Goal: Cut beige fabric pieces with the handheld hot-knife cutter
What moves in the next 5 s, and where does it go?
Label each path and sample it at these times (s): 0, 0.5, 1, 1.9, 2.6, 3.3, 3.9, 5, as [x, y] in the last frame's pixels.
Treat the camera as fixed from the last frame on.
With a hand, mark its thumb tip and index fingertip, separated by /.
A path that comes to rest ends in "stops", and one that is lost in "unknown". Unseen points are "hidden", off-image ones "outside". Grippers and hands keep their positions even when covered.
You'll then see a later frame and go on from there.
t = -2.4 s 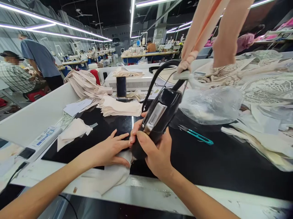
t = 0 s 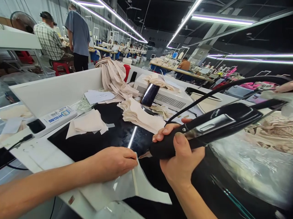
black handheld hot-knife cutter: [206, 129] [201, 130] [209, 137] [209, 141] [242, 155] [275, 187] [249, 172] [237, 166]
beige fabric piece: [127, 185] [126, 185] [126, 184] [126, 186] [126, 187] [129, 180] [127, 177] [124, 175]
right hand: [174, 128]/[183, 122] [170, 129]/[181, 123] [174, 136]/[185, 129] [183, 144]/[193, 134] [204, 157]/[215, 146] [230, 190]/[240, 172] [228, 185]/[228, 166] [210, 176]/[219, 161]

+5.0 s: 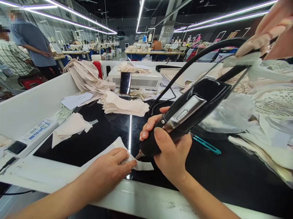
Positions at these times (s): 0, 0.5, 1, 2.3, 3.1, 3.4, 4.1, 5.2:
black handheld hot-knife cutter: [184, 114] [173, 113] [164, 111] [206, 99] stops
beige fabric piece: [115, 157] [115, 156] [115, 156] [113, 150] [126, 100] [126, 102] [124, 105] [124, 105]
beige fabric piece: [71, 127] [71, 127] [71, 127] [71, 127] [71, 127] [71, 127] [58, 127] hidden
left hand: [126, 167]/[135, 166] [127, 168]/[136, 166] [127, 167]/[137, 165] [124, 120]/[126, 114] [115, 84]/[113, 84] [115, 91]/[112, 90] [80, 116]/[77, 116] [102, 133]/[102, 131]
right hand: [150, 124]/[161, 114] [142, 123]/[155, 117] [137, 119]/[149, 114] [119, 149]/[115, 146] [138, 96]/[138, 97] [136, 99]/[136, 98] [126, 113]/[124, 111] [99, 144]/[98, 138]

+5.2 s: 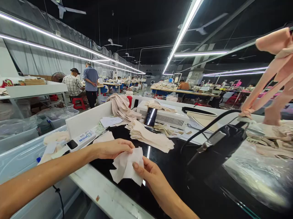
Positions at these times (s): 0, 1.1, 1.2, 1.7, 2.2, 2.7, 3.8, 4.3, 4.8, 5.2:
black handheld hot-knife cutter: [216, 148] [216, 148] [216, 148] [216, 148] [216, 148] [216, 148] [216, 148] [199, 146] [190, 163] [187, 162]
beige fabric piece: [128, 165] [129, 181] [129, 181] [144, 169] [140, 175] [139, 177] [137, 175] [137, 176] [137, 174] [137, 173]
left hand: [136, 154]/[132, 153] [138, 160]/[136, 166] [139, 161]/[136, 166] [154, 201]/[147, 185] [149, 208]/[149, 192] [142, 206]/[146, 201] [140, 194]/[148, 196] [140, 192]/[145, 190] [148, 206]/[151, 207] [147, 202]/[152, 205]

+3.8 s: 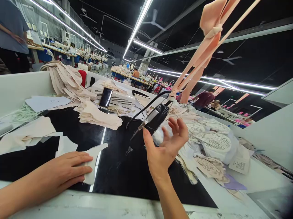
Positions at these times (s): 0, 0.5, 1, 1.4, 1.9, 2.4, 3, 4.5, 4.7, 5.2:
black handheld hot-knife cutter: [150, 125] [141, 119] [136, 141] [134, 140] stops
left hand: [84, 175]/[93, 172] [85, 172]/[91, 168] [91, 182]/[95, 180] [91, 179]/[96, 179] [90, 180]/[95, 179] [94, 178]/[96, 177] [94, 174]/[95, 176] [91, 174]/[92, 176] [94, 173]/[93, 174] [92, 171]/[91, 173]
right hand: [144, 128]/[177, 117] [125, 121]/[134, 120] [114, 154]/[122, 135] [113, 147]/[123, 132] [112, 152]/[122, 134] [113, 149]/[124, 133] [112, 150]/[124, 134] stops

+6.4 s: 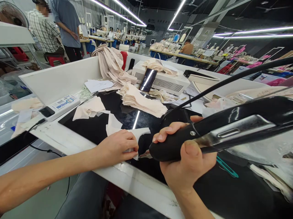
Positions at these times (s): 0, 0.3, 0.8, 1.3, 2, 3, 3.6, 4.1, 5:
black handheld hot-knife cutter: [227, 131] [226, 130] [225, 128] [221, 128] [240, 113] [227, 116] [222, 116] [231, 120] [237, 117]
beige fabric piece: [128, 134] [128, 134] [128, 134] [128, 135] [127, 150] [124, 147] [124, 148] [124, 148] [126, 151]
left hand: [136, 152]/[136, 154] [136, 152]/[136, 154] [136, 153]/[136, 154] [136, 149]/[138, 152] [138, 156]/[142, 159] [146, 151]/[154, 148] [147, 152]/[154, 148] [146, 152]/[153, 147] [141, 150]/[144, 152]
right hand: [181, 135]/[193, 119] [183, 136]/[193, 119] [180, 132]/[193, 119] [177, 133]/[189, 119] [206, 115]/[212, 114] [195, 118]/[199, 117] [190, 117]/[198, 118] [195, 122]/[205, 121] [199, 120]/[210, 111]

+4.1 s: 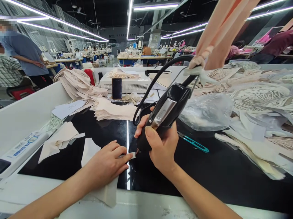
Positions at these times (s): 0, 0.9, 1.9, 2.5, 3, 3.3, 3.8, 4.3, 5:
black handheld hot-knife cutter: [165, 114] [164, 112] [152, 111] [158, 112] [162, 116] [157, 118] [165, 117] [169, 114] [158, 115]
left hand: [128, 163]/[133, 155] [122, 164]/[126, 164] [122, 163]/[125, 167] [122, 163]/[124, 167] [121, 164]/[124, 166] [121, 164]/[125, 166] [121, 164]/[125, 165] [116, 164]/[123, 161] [115, 163]/[122, 162]
right hand: [143, 124]/[152, 119] [143, 122]/[152, 110] [132, 121]/[141, 110] [139, 120]/[149, 109] [139, 126]/[148, 113] [133, 129]/[143, 116] [141, 128]/[151, 114] [143, 126]/[153, 112] [136, 125]/[145, 113]

